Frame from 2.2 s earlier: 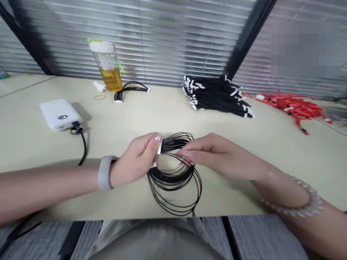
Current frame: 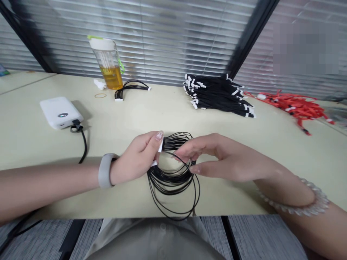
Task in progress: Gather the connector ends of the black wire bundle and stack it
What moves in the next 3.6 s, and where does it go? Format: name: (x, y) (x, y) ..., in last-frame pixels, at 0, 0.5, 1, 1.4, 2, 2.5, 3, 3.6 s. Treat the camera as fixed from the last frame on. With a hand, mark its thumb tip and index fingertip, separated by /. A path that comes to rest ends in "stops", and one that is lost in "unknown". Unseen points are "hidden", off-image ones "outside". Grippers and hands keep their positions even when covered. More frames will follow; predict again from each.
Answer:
black wire bundle with white connectors: (173, 178) (173, 177) (175, 180) (175, 188) (203, 113) (157, 142) (162, 146) (223, 67)
left hand: (165, 133)/(158, 155) (165, 128)/(157, 154) (168, 133)/(158, 153) (169, 143)/(167, 157) (156, 122)/(146, 132) (147, 105)/(145, 105) (147, 109)/(145, 109) (197, 62)/(189, 69)
right hand: (190, 169)/(176, 160) (194, 156)/(180, 152) (176, 157)/(178, 125) (186, 148)/(179, 134) (307, 72)/(273, 73) outside/(191, 241) (208, 255)/(189, 232) (258, 61)/(253, 63)

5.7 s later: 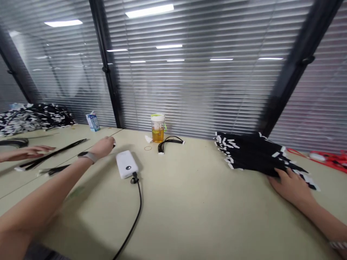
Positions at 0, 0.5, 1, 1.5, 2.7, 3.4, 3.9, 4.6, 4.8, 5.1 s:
black wire bundle with loose ends: (61, 169) (80, 163) (111, 154) (235, 187) (227, 201) (228, 199) (232, 204) (234, 213) (231, 207) (229, 205)

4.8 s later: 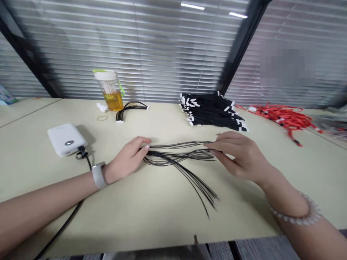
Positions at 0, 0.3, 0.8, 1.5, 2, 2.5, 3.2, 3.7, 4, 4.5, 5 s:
black wire bundle with loose ends: (180, 157) (179, 156) (174, 155) (173, 170) (165, 172) (163, 173) (160, 162) (165, 168) (166, 172) (171, 189) (170, 178)
left hand: (149, 146)/(152, 145) (149, 146)/(145, 152) (140, 136)/(138, 149) (143, 143)/(144, 151) (144, 143)/(141, 154) (144, 142)/(143, 156) (137, 138)/(137, 152) (140, 143)/(141, 154) (141, 145)/(143, 157) (150, 159)/(149, 169) (149, 150)/(148, 161)
right hand: (216, 153)/(206, 150) (216, 148)/(209, 142) (231, 143)/(224, 143) (208, 129)/(214, 138) (141, 150)/(144, 146) (142, 147)/(143, 145) (159, 138)/(160, 133) (179, 154)/(186, 149) (177, 164)/(187, 175) (162, 176)/(173, 186) (184, 157)/(184, 162)

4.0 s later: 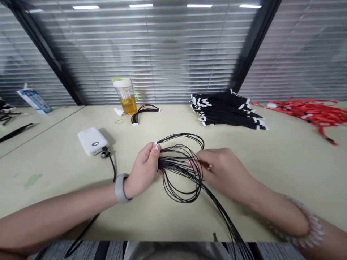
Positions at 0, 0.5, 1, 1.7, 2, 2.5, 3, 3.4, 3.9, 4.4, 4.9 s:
black wire bundle with loose ends: (184, 170) (190, 186) (187, 177) (192, 182) (192, 189) (194, 195) (196, 195) (195, 196) (195, 196) (197, 197) (199, 196)
left hand: (160, 144)/(161, 155) (169, 157)/(168, 167) (167, 149)/(166, 160) (173, 154)/(168, 167) (174, 157)/(170, 172) (178, 161)/(171, 177) (182, 162)/(174, 178) (181, 163)/(174, 178) (182, 162)/(174, 177) (184, 167)/(175, 180) (182, 171)/(171, 181)
right hand: (194, 163)/(205, 173) (182, 174)/(192, 183) (201, 156)/(201, 161) (203, 154)/(197, 147) (192, 164)/(193, 169) (193, 169)/(195, 176) (191, 169)/(194, 175) (193, 172)/(194, 176) (191, 172)/(193, 177) (192, 171)/(195, 178) (198, 159)/(203, 168)

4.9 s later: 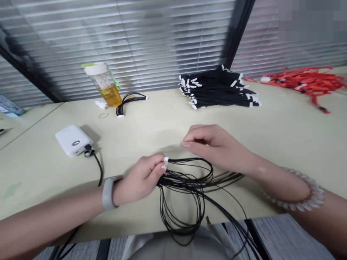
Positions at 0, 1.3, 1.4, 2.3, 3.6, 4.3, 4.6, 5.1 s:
black wire bundle with loose ends: (187, 186) (193, 196) (193, 196) (191, 193) (190, 188) (189, 186) (192, 191) (192, 193)
left hand: (167, 162)/(157, 174) (174, 177)/(164, 188) (173, 178)/(164, 188) (169, 170)/(161, 181) (167, 158)/(159, 171) (167, 156)/(161, 169) (170, 163)/(159, 176) (172, 171)/(160, 181)
right hand: (183, 147)/(189, 156) (182, 175)/(185, 187) (182, 175)/(185, 186) (195, 155)/(191, 163) (195, 170)/(184, 155) (190, 141)/(183, 137) (183, 160)/(185, 169) (188, 167)/(193, 178)

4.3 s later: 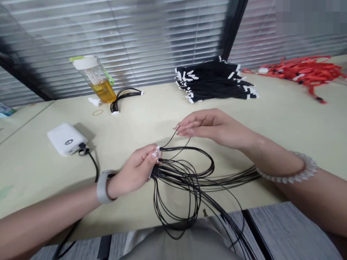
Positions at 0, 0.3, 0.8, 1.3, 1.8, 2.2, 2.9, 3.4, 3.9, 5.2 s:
black wire bundle with loose ends: (184, 181) (187, 185) (187, 188) (188, 190) (186, 191) (185, 189) (185, 185) (185, 188) stops
left hand: (161, 151)/(156, 165) (165, 159)/(154, 172) (167, 166)/(155, 177) (166, 168)/(157, 179) (169, 168)/(158, 178) (165, 162)/(157, 174) (161, 158)/(156, 170) (166, 161)/(155, 173) stops
right hand: (184, 135)/(178, 131) (178, 155)/(180, 164) (183, 162)/(188, 173) (180, 164)/(189, 174) (178, 165)/(191, 175) (186, 154)/(185, 158) (183, 145)/(188, 138) (178, 159)/(184, 169) (180, 163)/(184, 173) (179, 158)/(188, 169)

